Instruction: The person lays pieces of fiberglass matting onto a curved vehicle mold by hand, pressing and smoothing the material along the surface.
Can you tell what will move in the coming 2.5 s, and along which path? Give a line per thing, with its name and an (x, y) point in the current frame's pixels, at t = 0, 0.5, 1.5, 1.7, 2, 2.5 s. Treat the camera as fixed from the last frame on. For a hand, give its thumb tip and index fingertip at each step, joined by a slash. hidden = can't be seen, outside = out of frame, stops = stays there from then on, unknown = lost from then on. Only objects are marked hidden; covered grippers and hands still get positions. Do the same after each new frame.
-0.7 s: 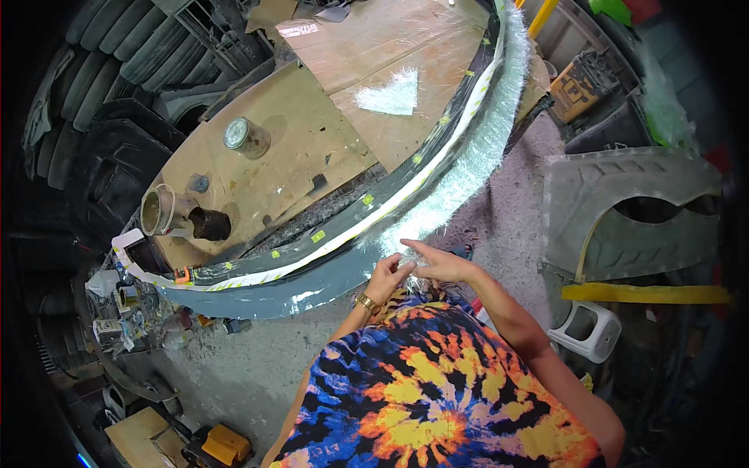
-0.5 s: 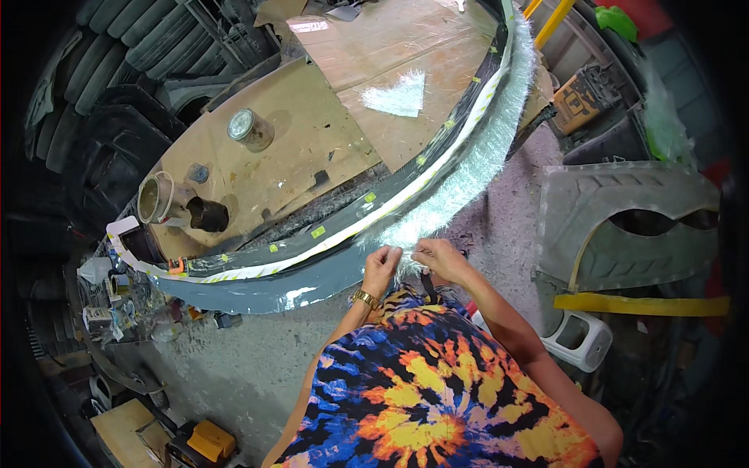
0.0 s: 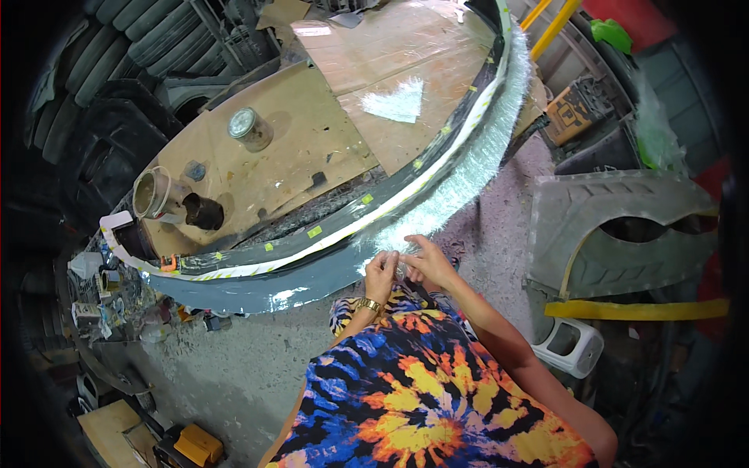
small white fiberglass mat piece: (399, 266) (381, 258) (391, 248) (402, 246) (406, 242) (413, 246)
left hand: (394, 252)/(396, 262) (355, 259)/(365, 266) (380, 243)/(381, 248) (387, 242)/(391, 244) (377, 241)/(369, 226) (399, 232)/(416, 227)
right hand: (405, 254)/(406, 257) (402, 253)/(410, 250) (400, 243)/(392, 241) (409, 245)/(408, 248) (418, 242)/(420, 245) (415, 243)/(414, 249)

